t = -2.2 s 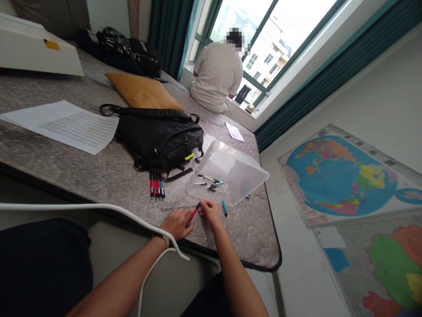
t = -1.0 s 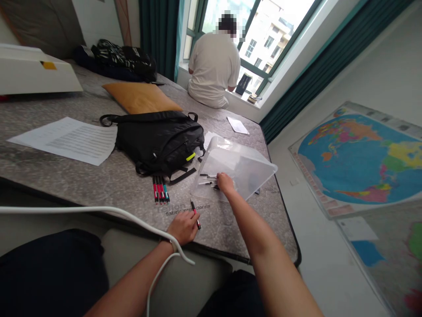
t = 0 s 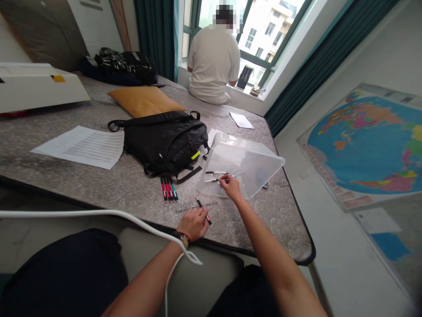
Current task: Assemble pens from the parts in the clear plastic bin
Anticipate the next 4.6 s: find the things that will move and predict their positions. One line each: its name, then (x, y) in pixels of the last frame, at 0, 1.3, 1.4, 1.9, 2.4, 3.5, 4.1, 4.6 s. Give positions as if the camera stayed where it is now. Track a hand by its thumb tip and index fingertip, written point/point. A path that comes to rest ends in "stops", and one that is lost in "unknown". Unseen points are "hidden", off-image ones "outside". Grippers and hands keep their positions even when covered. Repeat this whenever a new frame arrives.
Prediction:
red pen with black grip: (204, 211) (212, 218) (215, 218) (216, 220) (219, 221) (217, 226) (215, 226) (212, 229)
small silver pen tip: (220, 180) (233, 219) (231, 222) (229, 220) (226, 222) hidden hidden hidden
left hand: (206, 220)/(209, 214) (212, 220)/(209, 219) (215, 221)/(213, 220) (213, 223)/(214, 221) (215, 223)/(215, 221) (219, 229)/(218, 227) (217, 230)/(217, 228) (213, 233)/(212, 230)
right hand: (220, 180)/(221, 180) (234, 221)/(230, 218) (234, 223)/(229, 220) (231, 222)/(227, 218) (229, 223)/(225, 219) (226, 221)/(221, 228) (223, 223)/(220, 230) (221, 227)/(218, 235)

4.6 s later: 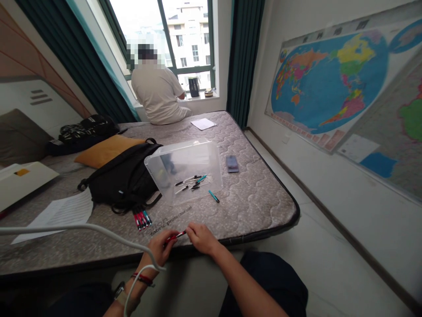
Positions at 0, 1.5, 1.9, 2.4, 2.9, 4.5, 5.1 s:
red pen with black grip: (177, 235) (178, 237) (181, 237) (183, 237) (169, 232) (123, 212) (134, 220)
left hand: (176, 239)/(179, 236) (177, 240)/(179, 236) (180, 241)/(183, 237) (183, 239)/(186, 238) (171, 234)/(173, 235) (117, 205)/(128, 210) (142, 231)/(133, 220)
right hand: (187, 230)/(189, 238) (188, 228)/(192, 238) (189, 227)/(193, 237) stops

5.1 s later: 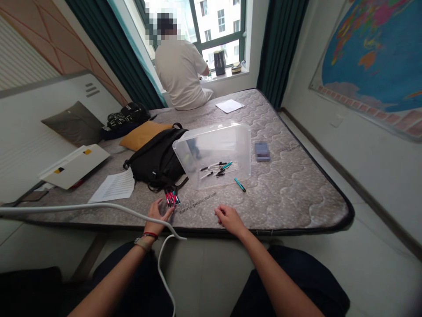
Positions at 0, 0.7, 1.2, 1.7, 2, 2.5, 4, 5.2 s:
red pen with black grip: (166, 199) (169, 202) (165, 201) (158, 202) (159, 202) (166, 211) hidden hidden
left hand: (172, 209)/(165, 199) (174, 209)/(173, 207) (177, 212)/(173, 216) (163, 214)/(157, 218) (165, 209)/(162, 208) (171, 216)/(169, 205) (179, 204)/(181, 194) (175, 206)/(175, 189)

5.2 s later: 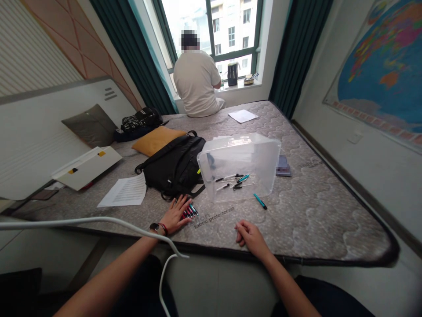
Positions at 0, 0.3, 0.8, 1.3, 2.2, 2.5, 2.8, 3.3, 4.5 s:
white pen with black grip: hidden hidden hidden hidden hidden hidden (232, 179) (235, 176) (223, 209)
left hand: (190, 219)/(191, 200) (190, 225)/(191, 200) (192, 223)/(195, 202) (236, 199)/(238, 191) (230, 181)/(228, 175) (232, 187)/(232, 176) (231, 182)/(230, 179) (233, 178)/(232, 179) (222, 214)/(222, 208)
right hand: (237, 224)/(236, 231) (237, 223)/(235, 230) (239, 221)/(237, 228) (240, 222)/(238, 228) (238, 219)/(237, 225) (237, 219)/(237, 225) (238, 219)/(238, 225) (238, 219)/(238, 225) (241, 215)/(241, 219)

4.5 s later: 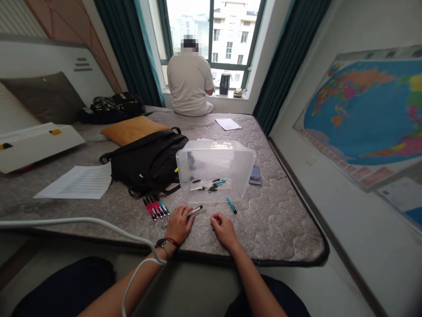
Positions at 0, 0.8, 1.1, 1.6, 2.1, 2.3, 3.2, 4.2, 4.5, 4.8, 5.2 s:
white pen with black grip: (195, 210) (196, 211) (196, 211) (193, 209) (192, 208) (192, 209) (183, 214) (182, 219) (179, 225) (186, 237) (178, 294)
left hand: (193, 216)/(194, 210) (191, 214)/(194, 211) (191, 213)/(193, 210) (191, 213)/(191, 209) (190, 212)/(190, 209) (190, 213)/(191, 211) (186, 212)/(188, 213) (185, 220)/(189, 219) (181, 226)/(184, 229) (189, 241)/(191, 242) (180, 285)/(188, 275)
right hand: (212, 218)/(211, 221) (223, 193)/(220, 189) (225, 194)/(225, 188) (227, 191)/(228, 185) (225, 187)/(224, 185) (214, 188)/(212, 187) (204, 191)/(203, 191) (178, 217)/(184, 215) (175, 227)/(182, 224) (183, 238)/(192, 235) (182, 310)/(195, 271)

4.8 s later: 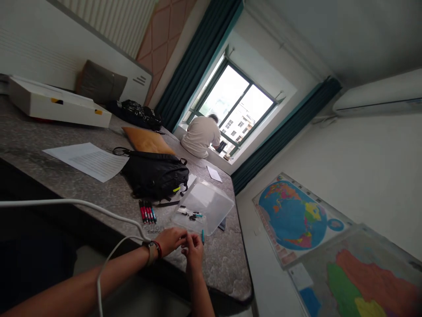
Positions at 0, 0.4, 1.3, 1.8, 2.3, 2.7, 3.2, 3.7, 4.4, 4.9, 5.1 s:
white pen with black grip: (185, 237) (181, 264) hidden hidden (144, 291) (186, 225) (181, 232) (172, 224) stops
left hand: (188, 239)/(185, 243) (194, 251)/(191, 253) unknown
right hand: (189, 234)/(188, 238) (184, 272)/(186, 260) unknown

